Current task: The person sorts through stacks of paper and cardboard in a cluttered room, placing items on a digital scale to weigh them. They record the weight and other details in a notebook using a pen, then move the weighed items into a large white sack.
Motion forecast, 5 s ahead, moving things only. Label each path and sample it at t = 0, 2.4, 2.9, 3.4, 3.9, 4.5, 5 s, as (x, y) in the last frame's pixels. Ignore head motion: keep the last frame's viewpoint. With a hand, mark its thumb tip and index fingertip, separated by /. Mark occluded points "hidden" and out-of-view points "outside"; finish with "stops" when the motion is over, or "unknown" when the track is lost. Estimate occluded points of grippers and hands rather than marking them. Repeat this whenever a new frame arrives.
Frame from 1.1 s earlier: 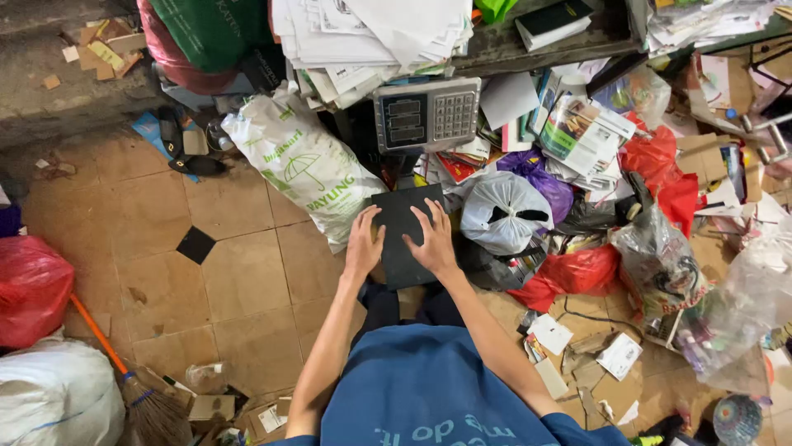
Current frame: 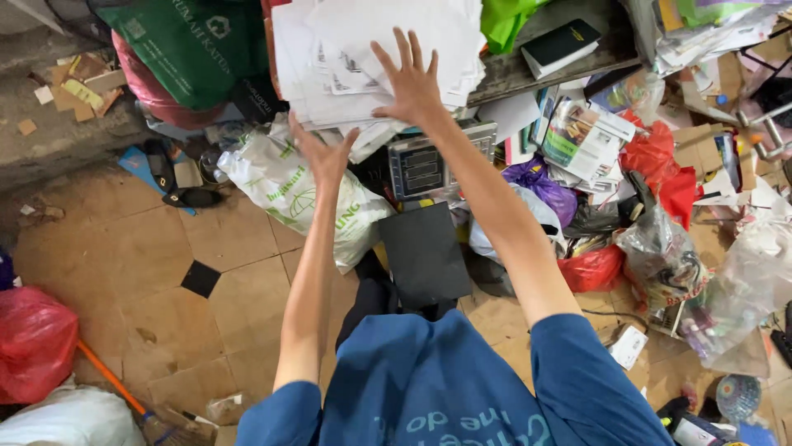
stack of white paper sheets: (375, 59) (368, 50) (474, 171) (447, 271) (446, 262) (459, 225) (439, 249)
left hand: (351, 129)/(291, 110) (301, 76)/(284, 59) (484, 200)/(480, 153) (450, 281)/(424, 244) (446, 277)/(423, 261) (470, 263)/(447, 226) (436, 258)/(422, 235)
right hand: (373, 118)/(373, 41) (390, 12)/outside (479, 212)/(468, 185) (486, 277)/(485, 253) (484, 279)/(487, 255) (516, 252)/(514, 227) (473, 251)/(485, 232)

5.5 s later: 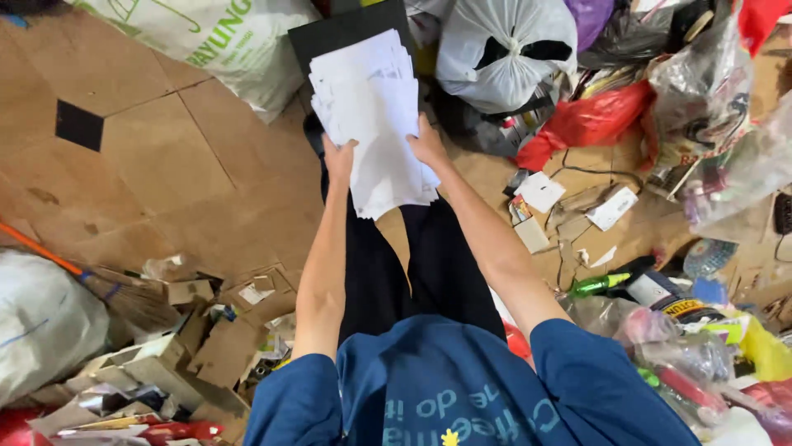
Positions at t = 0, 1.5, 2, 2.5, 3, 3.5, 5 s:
stack of white paper sheets: (374, 124) (403, 104) (395, 77) stops
left hand: (356, 141)/(336, 126) (382, 138)/(362, 108) outside outside outside outside (116, 98)/(107, 69)
right hand: (407, 135)/(422, 109) (427, 120)/(438, 78) outside outside outside outside outside

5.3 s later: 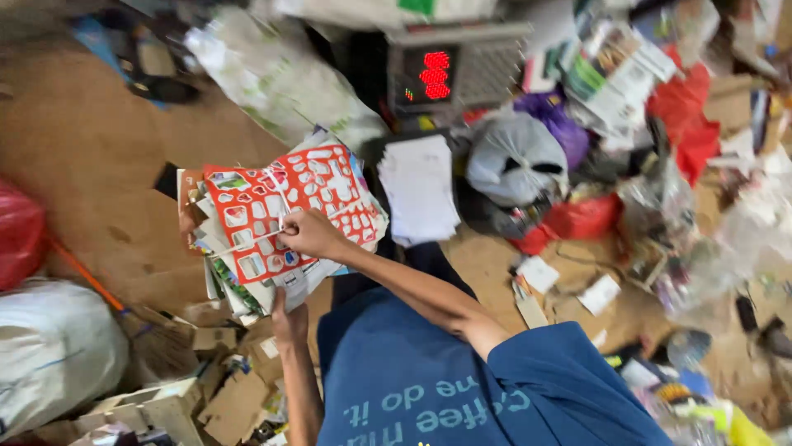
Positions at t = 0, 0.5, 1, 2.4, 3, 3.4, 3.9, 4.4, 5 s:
tied paper bundle with red patterned top: (285, 217) (423, 241) (428, 209) (440, 178) (447, 207) stops
black notebook: outside outside outside outside outside outside outside (598, 16) (527, 181)
left hand: (282, 287)/(273, 267) (332, 275)/(355, 264) (403, 243)/(399, 233) (458, 205)/(438, 177) (545, 114)/(548, 87) (596, 6)/outside (541, 3)/outside (550, 50)/(556, 26) (518, 216)/(506, 191)
right hand: (280, 237)/(296, 236) (404, 250)/(419, 261) (421, 242)/(430, 230) (471, 206)/(475, 189) (538, 128)/(555, 106) (553, 101)/(582, 72) (557, 104)/(582, 80) (573, 77)/(573, 68) (523, 156)/(497, 163)

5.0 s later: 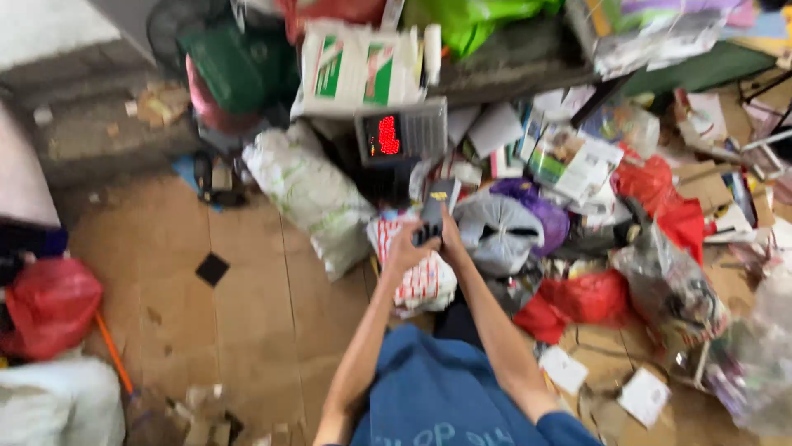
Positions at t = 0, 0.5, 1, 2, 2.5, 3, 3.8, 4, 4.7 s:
black notebook: (437, 208) (384, 236) (378, 212) (386, 208) (376, 205) (420, 228) (387, 188) (397, 179) (402, 192)
blue pen: hidden hidden (377, 223) (388, 208) (401, 217) (300, 193) (460, 176) (458, 179) (473, 192)
left hand: (437, 243)/(425, 222) (387, 233)/(371, 222) (364, 229)/(366, 216) (372, 248)/(382, 244) (361, 240)/(377, 220) (382, 240)/(395, 232) (363, 225)/(378, 209) (377, 211)/(353, 191) (410, 220)/(404, 207)
right hand: (444, 202)/(426, 211) (395, 229)/(383, 232) (398, 220)/(402, 198) (392, 227)/(395, 218) (407, 230)/(410, 223) (320, 203)/(319, 197) (427, 198)/(451, 193) (428, 198)/(448, 195) (463, 184)/(458, 191)

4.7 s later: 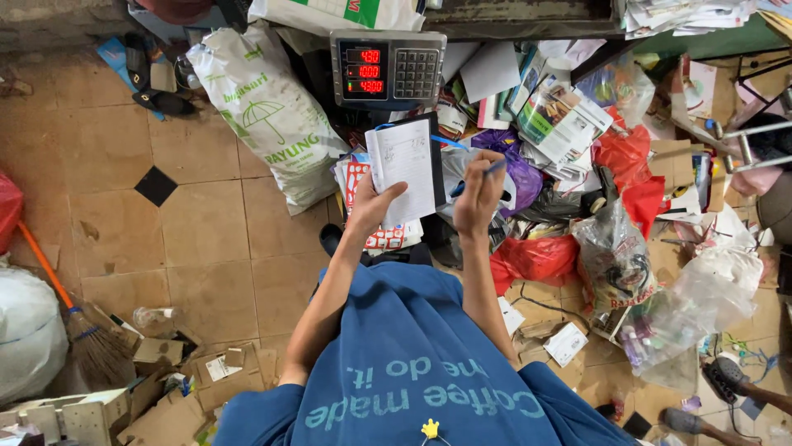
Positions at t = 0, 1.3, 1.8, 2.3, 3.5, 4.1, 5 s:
black notebook: (406, 170) (441, 195) (426, 200) (423, 198) (429, 199) (425, 201) (381, 209)
blue pen: (483, 173) (486, 248) (463, 248) (463, 245) (479, 247) (488, 244) (450, 247)
left hand: (404, 185)/(399, 168) (428, 210)/(411, 180) (409, 215)/(394, 185) (408, 211)/(400, 181) (416, 214)/(406, 186) (412, 214)/(405, 188) (382, 218)/(374, 196)
right hand: (474, 164)/(466, 168) (438, 212)/(456, 218) (415, 213)/(432, 220) (416, 208)/(433, 220) (430, 205)/(448, 218) (436, 207)/(451, 221) (407, 212)/(420, 216)

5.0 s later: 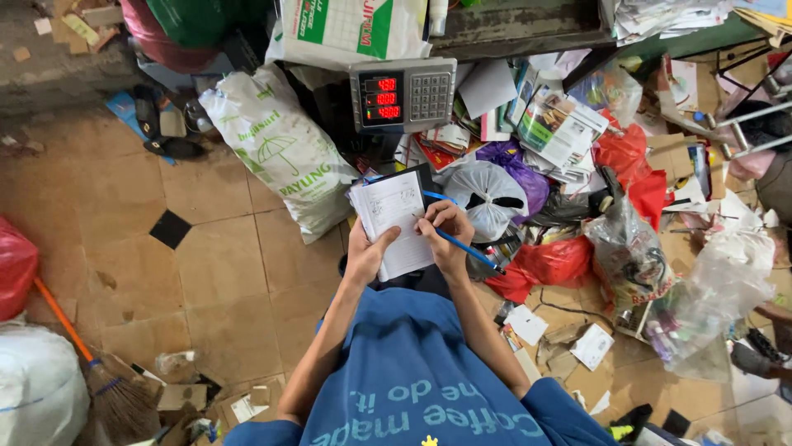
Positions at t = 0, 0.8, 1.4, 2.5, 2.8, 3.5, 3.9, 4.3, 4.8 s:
blue pen: (468, 250) (451, 254) (472, 212) hidden hidden hidden hidden hidden hidden
left hand: (398, 230)/(387, 209) (394, 229)/(381, 208) (392, 221)/(377, 203) (396, 223)/(381, 206) (398, 221)/(382, 205) (394, 212)/(379, 193) (397, 216)/(382, 199) (397, 218)/(383, 202) (394, 222)/(378, 206)
right hand: (423, 220)/(436, 223) (407, 219)/(419, 227) (425, 189)/(429, 177) (409, 135)/(416, 98) (404, 150)/(410, 115) (407, 148)/(418, 111) (413, 146)/(419, 109) (412, 148)/(419, 111) (426, 148)/(442, 114)

